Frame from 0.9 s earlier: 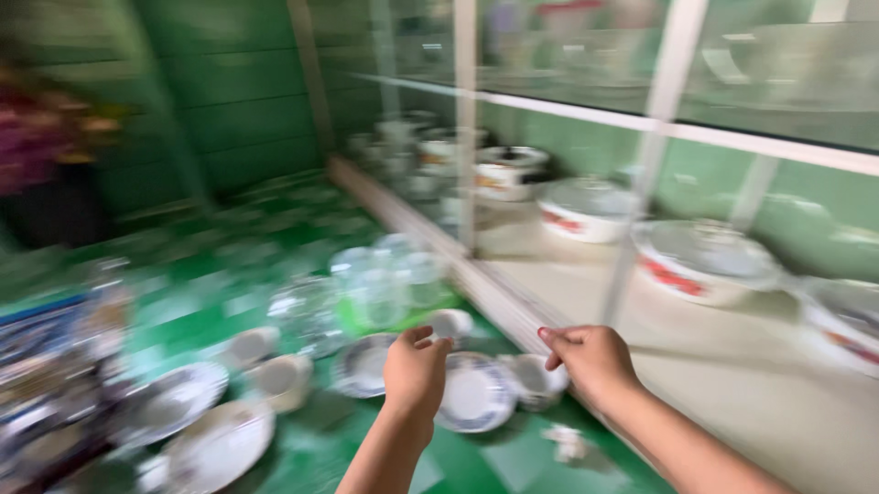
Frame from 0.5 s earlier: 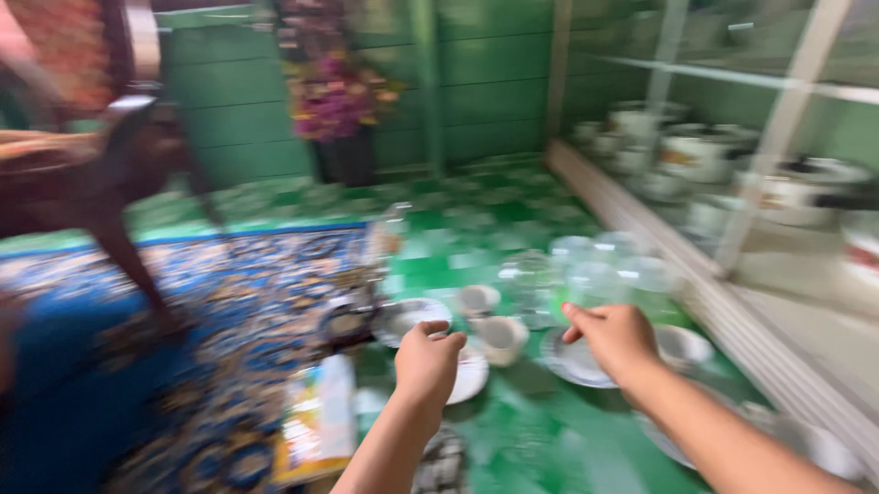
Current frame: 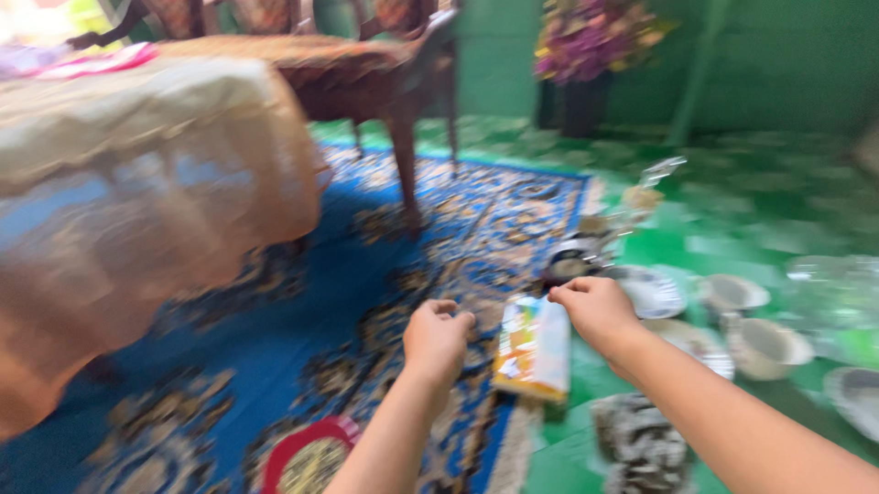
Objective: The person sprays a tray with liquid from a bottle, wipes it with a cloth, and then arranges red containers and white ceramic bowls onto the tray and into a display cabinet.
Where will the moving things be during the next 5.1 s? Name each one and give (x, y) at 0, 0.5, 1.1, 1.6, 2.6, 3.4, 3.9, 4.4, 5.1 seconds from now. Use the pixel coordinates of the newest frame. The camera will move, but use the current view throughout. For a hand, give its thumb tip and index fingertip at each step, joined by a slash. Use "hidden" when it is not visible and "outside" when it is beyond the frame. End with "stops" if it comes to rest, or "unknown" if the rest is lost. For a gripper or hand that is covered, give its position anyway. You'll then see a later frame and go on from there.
red flower-shaped container with gold medallion lid: (312, 465) (312, 465) (330, 465) (556, 336) outside hidden hidden hidden hidden
left hand: (471, 316)/(454, 305) (323, 466)/(264, 470) (333, 441)/(286, 456) (518, 300)/(490, 309) outside unknown
right hand: (555, 292)/(555, 302) (367, 419)/(380, 416) (369, 412)/(388, 413) (612, 314)/(596, 340) unknown

